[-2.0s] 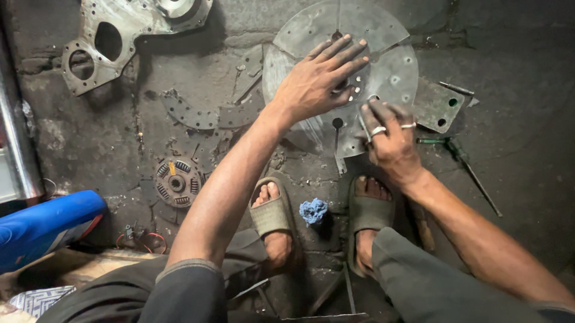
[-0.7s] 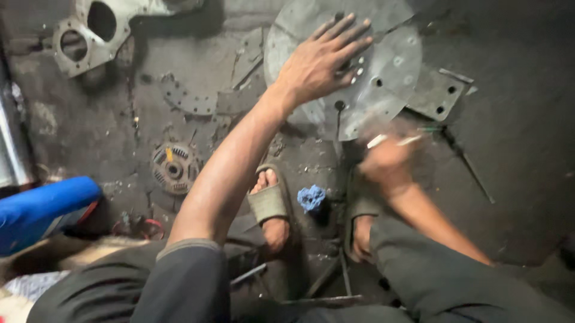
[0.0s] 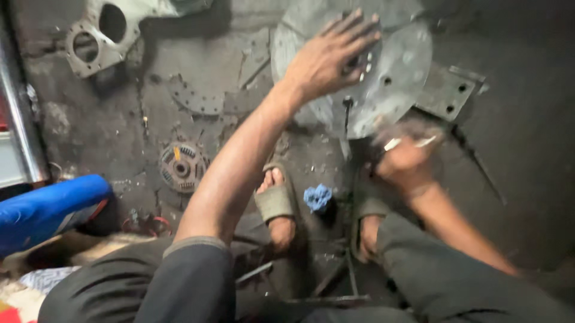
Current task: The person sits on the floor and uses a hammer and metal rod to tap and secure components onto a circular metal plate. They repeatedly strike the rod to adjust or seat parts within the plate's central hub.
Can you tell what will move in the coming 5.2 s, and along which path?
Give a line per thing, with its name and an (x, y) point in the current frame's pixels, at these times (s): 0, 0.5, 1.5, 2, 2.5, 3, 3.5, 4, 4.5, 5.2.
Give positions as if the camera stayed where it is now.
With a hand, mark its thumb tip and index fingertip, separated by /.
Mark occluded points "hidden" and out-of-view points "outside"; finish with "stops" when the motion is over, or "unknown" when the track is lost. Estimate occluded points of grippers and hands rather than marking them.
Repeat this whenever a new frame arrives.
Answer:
round slotted metal plate: (351, 61) (348, 60) (366, 51) (358, 55) (355, 51) (358, 54) (355, 46) (361, 57) (351, 54) (355, 59)
small piece of sandpaper: (381, 122) (361, 140) hidden hidden hidden (374, 127) (368, 83) (391, 122) (370, 89) (380, 93)
left hand: (359, 70)/(377, 30) (358, 68)/(377, 27) (370, 74)/(389, 31) (363, 66)/(381, 27) (367, 68)/(383, 30) (368, 58)/(382, 19) (367, 62)/(381, 25) (366, 62)/(382, 22) (371, 62)/(385, 22) (372, 67)/(387, 26)
right hand: (386, 137)/(377, 116) (386, 131)/(376, 112) (370, 152)/(357, 134) (374, 142)/(363, 117) (374, 130)/(361, 104) (378, 131)/(367, 103) (381, 123)/(370, 95) (391, 131)/(379, 102) (388, 124)/(375, 90) (394, 122)/(381, 92)

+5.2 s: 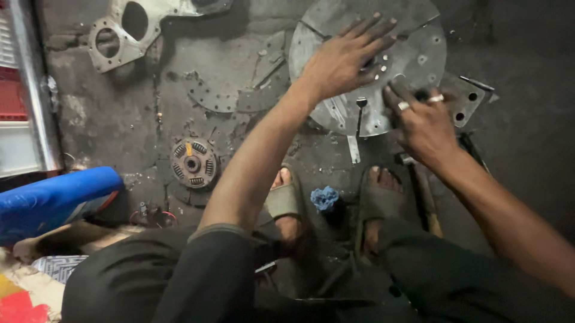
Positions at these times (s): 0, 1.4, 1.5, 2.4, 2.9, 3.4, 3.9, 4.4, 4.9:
small piece of sandpaper: (391, 97) (411, 104) (430, 111) (423, 110) (399, 100) (425, 110) (373, 133) (414, 116) (377, 135)
left hand: (384, 71)/(401, 32) (380, 73)/(397, 35) (376, 73)/(392, 38) (376, 69)/(393, 30) (377, 65)/(400, 29) stops
right hand: (403, 127)/(392, 96) (433, 128)/(409, 107) (438, 127)/(414, 108) (430, 120)/(413, 106) (425, 118)/(407, 103) (427, 123)/(407, 103) (398, 153)/(382, 125) (419, 144)/(397, 115) (392, 161)/(385, 133)

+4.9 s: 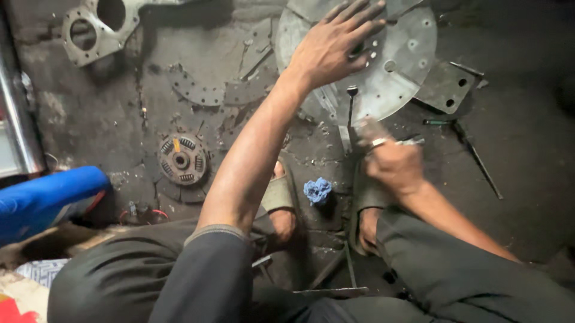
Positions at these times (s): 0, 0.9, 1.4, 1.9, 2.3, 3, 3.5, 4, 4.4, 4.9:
round slotted metal plate: (356, 48) (359, 46) (351, 34) (356, 41) (354, 38) (348, 36) (352, 37) (350, 41) (348, 43) (351, 39)
small piece of sandpaper: (366, 130) (366, 114) (364, 96) (366, 96) (364, 85) (359, 86) (370, 105) (365, 86) (369, 99) (404, 87)
left hand: (366, 57)/(382, 19) (365, 51)/(388, 13) (359, 46)/(364, 16) (364, 54)/(373, 11) (365, 52)/(374, 18) (364, 46)/(374, 7) (358, 40)/outside (361, 49)/(371, 11) (358, 47)/(372, 11) (358, 51)/(367, 15)
right hand: (381, 156)/(373, 129) (361, 130)/(357, 101) (373, 132)/(365, 99) (368, 127)/(359, 94) (371, 121)/(366, 101) (366, 122)/(360, 88) (373, 122)/(359, 90) (375, 129)/(364, 95) (383, 131)/(366, 99) (399, 117)/(396, 112)

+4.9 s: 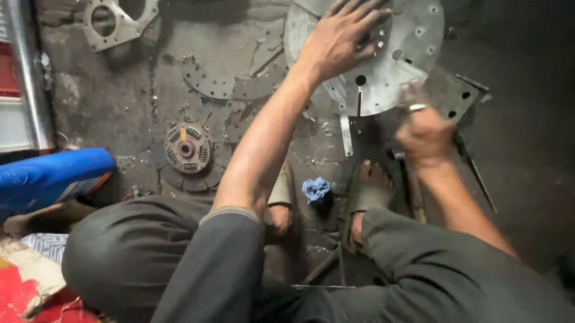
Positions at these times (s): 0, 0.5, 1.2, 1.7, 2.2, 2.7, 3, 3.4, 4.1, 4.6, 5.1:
round slotted metal plate: (364, 40) (363, 36) (361, 39) (367, 40) (367, 47) (366, 54) (366, 51) (353, 48) (358, 51) (357, 45) (358, 46)
small piece of sandpaper: (411, 92) (388, 104) (386, 99) (375, 104) (402, 71) (388, 94) (389, 89) (401, 89) (374, 99) (379, 113) (374, 86)
left hand: (370, 53)/(381, 18) (376, 44)/(391, 3) (376, 43)/(392, 3) (376, 42)/(394, 5) (378, 60)/(400, 25) (372, 66)/(397, 35) (363, 72)/(392, 48) (382, 52)/(393, 12) (377, 51)/(402, 16) (377, 45)/(404, 5) (373, 51)/(393, 17)
right hand: (404, 121)/(402, 116) (399, 129)/(397, 126) (396, 127)/(384, 100) (394, 121)/(376, 92) (386, 85)/(380, 80) (402, 104)/(384, 84) (404, 112)/(390, 91) (402, 110)/(393, 85) (383, 110)/(370, 101) (388, 126)/(376, 97) (381, 111)/(370, 86)

